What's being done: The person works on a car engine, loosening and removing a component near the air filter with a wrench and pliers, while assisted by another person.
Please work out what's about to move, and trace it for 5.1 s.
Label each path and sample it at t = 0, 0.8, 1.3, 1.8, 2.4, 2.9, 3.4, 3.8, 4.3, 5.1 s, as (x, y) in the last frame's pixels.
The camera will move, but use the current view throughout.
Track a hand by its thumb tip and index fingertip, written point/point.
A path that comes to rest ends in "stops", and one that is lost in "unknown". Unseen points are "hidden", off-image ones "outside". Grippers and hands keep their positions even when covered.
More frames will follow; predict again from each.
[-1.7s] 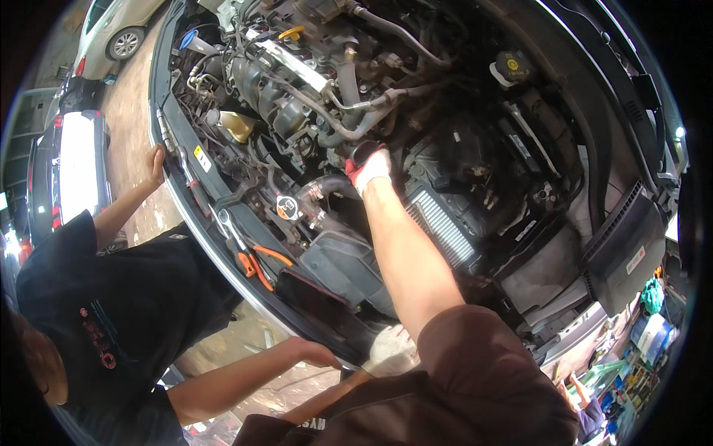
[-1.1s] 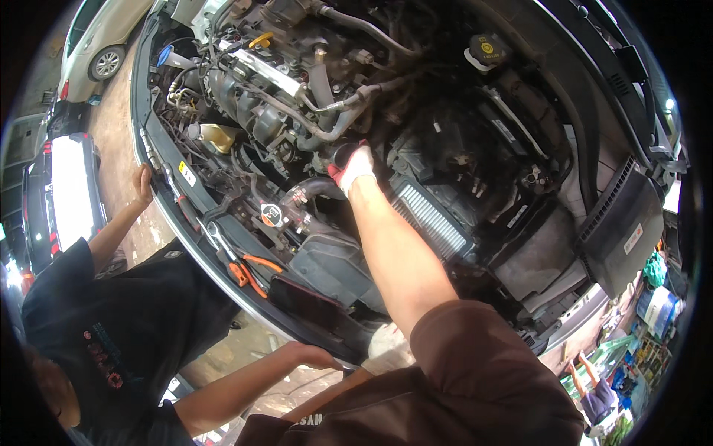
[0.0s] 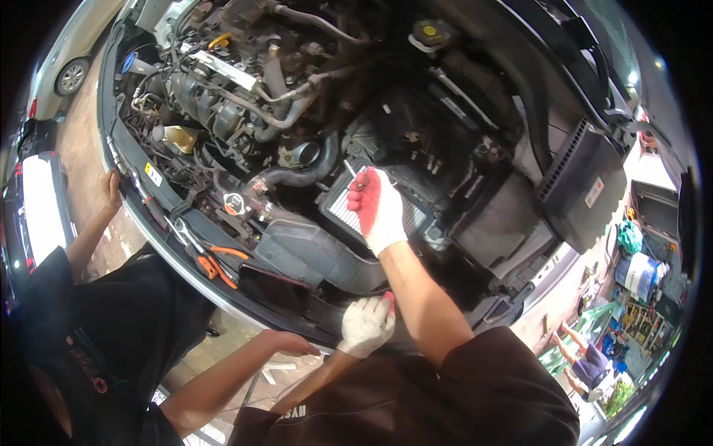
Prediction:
metal throttle body: (299, 154) (299, 154) (299, 154) (290, 151) (297, 142) (304, 140) (300, 142) (302, 143) (296, 145) (295, 144)
left hand: (352, 323)/(349, 307) (393, 308)/(389, 294) (396, 307)/(393, 291) (396, 310)/(393, 296) (397, 313)/(395, 296) (295, 159)/(280, 160) (300, 161)/(280, 160) (298, 158)/(279, 156) (290, 162)/(269, 151) (292, 162)/(268, 152)
right hand: (374, 167)/(360, 175) (460, 149)/(441, 146) (298, 154)/(312, 138) (296, 158)/(310, 144) (296, 150)/(312, 132) (302, 149)/(317, 126) (305, 152)/(315, 134) (328, 144)/(332, 123) (311, 183)/(310, 168) (313, 180)/(309, 171)

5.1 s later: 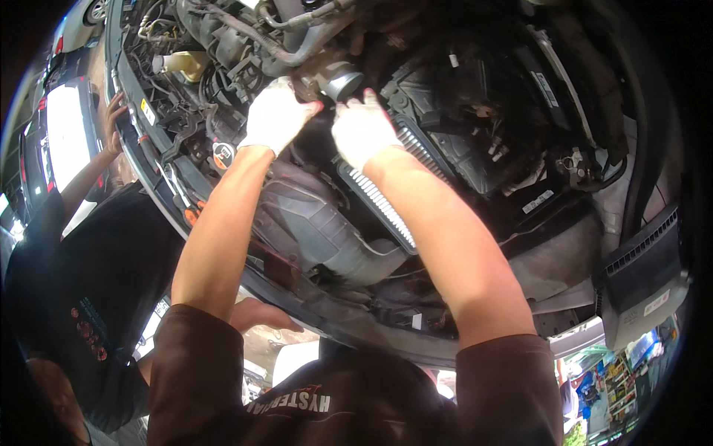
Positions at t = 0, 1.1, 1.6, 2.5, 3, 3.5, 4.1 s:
metal throttle body: (329, 81) (335, 82) (337, 79) (344, 73) (339, 75) (351, 78) (354, 88)
left hand: (320, 104)/(292, 87) (327, 101)/(297, 83) (333, 102)/(294, 71) (339, 100)/(298, 68) (338, 100)/(304, 75) (345, 112)/(314, 81) (352, 121)/(329, 87)
right hand: (344, 129)/(343, 117) (349, 129)/(351, 128) (345, 134)/(347, 131) (350, 136)/(348, 127) (341, 130)/(343, 130) (346, 137)/(354, 133) (379, 124)/(383, 101)

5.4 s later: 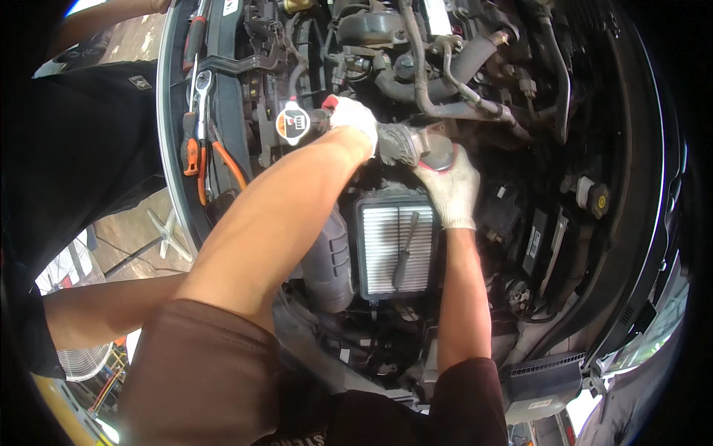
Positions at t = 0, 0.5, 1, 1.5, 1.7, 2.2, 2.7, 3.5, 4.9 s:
metal throttle body: (417, 148) (429, 158) (432, 160) (427, 160) (427, 157) (425, 152) (422, 149) stops
left hand: (357, 139)/(354, 132) (387, 148)/(385, 149) (387, 151)/(385, 149) (382, 147)/(377, 148) (377, 145)/(372, 144) (371, 144)/(369, 137) (409, 218)/(396, 201) (347, 314)/(356, 292) (391, 256)/(382, 245)
right hand: (416, 162)/(443, 150) (428, 171)/(454, 154) (429, 175)/(463, 146) (427, 169)/(457, 141) (428, 175)/(453, 142) (429, 177)/(452, 140) (430, 169)/(440, 140) (428, 172)/(443, 145) (413, 132)/(473, 143)

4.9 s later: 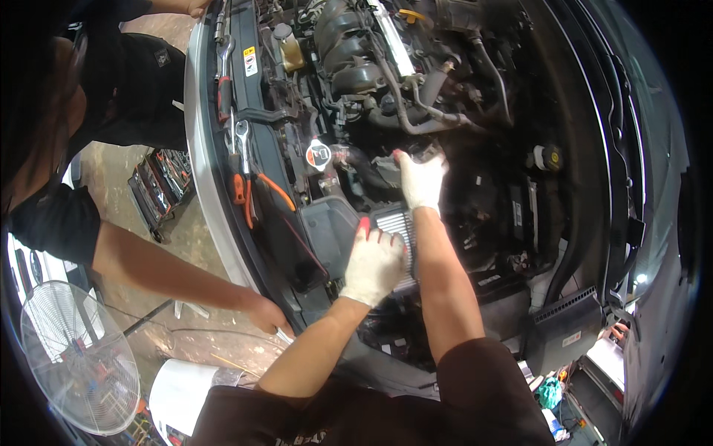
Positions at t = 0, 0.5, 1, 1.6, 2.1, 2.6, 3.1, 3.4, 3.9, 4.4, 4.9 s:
left hand: (403, 250)/(393, 243) (405, 262)/(400, 248) (407, 264)/(407, 254) (403, 260)/(403, 242) (404, 258)/(401, 246) (404, 291)/(403, 274) (261, 358)/(266, 357) (241, 344)/(240, 341) (180, 296)/(185, 305) (225, 199)/(231, 179) (228, 151)/(236, 139)
right hand: (396, 153)/(443, 151) (403, 163)/(444, 158) (419, 171)/(447, 160) (424, 165)/(453, 164) (399, 168)/(444, 161) (471, 355)/(478, 340) (437, 387)/(445, 377) (386, 385)/(395, 375) (366, 334)/(385, 318) (275, 175)/(284, 169) (273, 194)/(283, 187)

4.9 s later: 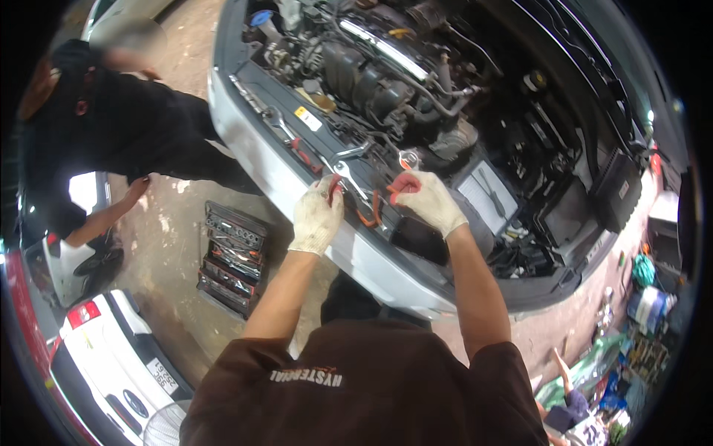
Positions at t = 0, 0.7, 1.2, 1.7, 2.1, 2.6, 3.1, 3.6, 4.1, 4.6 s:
orange-handled pliers: (368, 207) (377, 262) (347, 299) (427, 158) hidden hidden hidden hidden hidden hidden
left hand: (338, 190)/(336, 180) (385, 246)/(394, 237) (362, 319)/(364, 299) (426, 170)/(416, 169) (428, 144)/(419, 150) (419, 141)/(414, 146) (434, 138)/(429, 143) stops
right hand: (394, 201)/(394, 195) (484, 232)/(476, 221) (443, 134)/(477, 137) (446, 137)/(472, 134) (446, 136)/(473, 131) (448, 135)/(474, 128) (452, 132)/(475, 129) stops

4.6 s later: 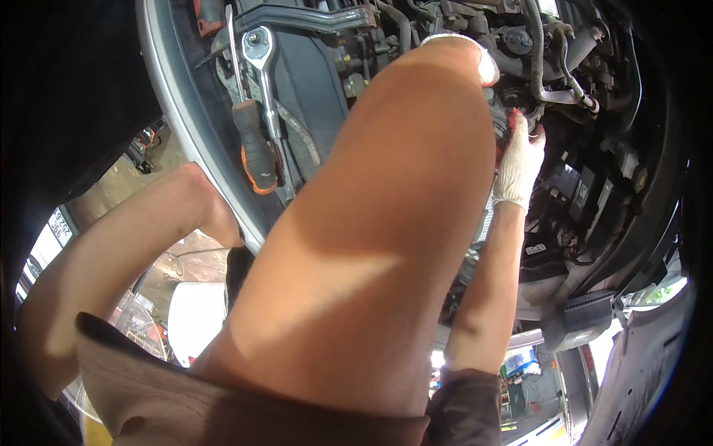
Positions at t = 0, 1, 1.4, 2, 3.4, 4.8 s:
metal throttle body: (513, 111) (501, 118) (488, 113) (497, 102) (493, 93) (493, 93)
orange-handled pliers: hidden hidden (452, 81) (442, 71) (488, 219) outside
left hand: (479, 79)/(465, 81) (475, 77)/(459, 81) (474, 81)/(454, 84) (459, 68)/(431, 72) (471, 220)/(489, 201) outside/(195, 2)
right hand: (515, 108)/(537, 123) (510, 110)/(531, 123) (503, 107)/(531, 127) (493, 103)/(524, 122) (471, 328)/(487, 325) (458, 310)/(472, 309)

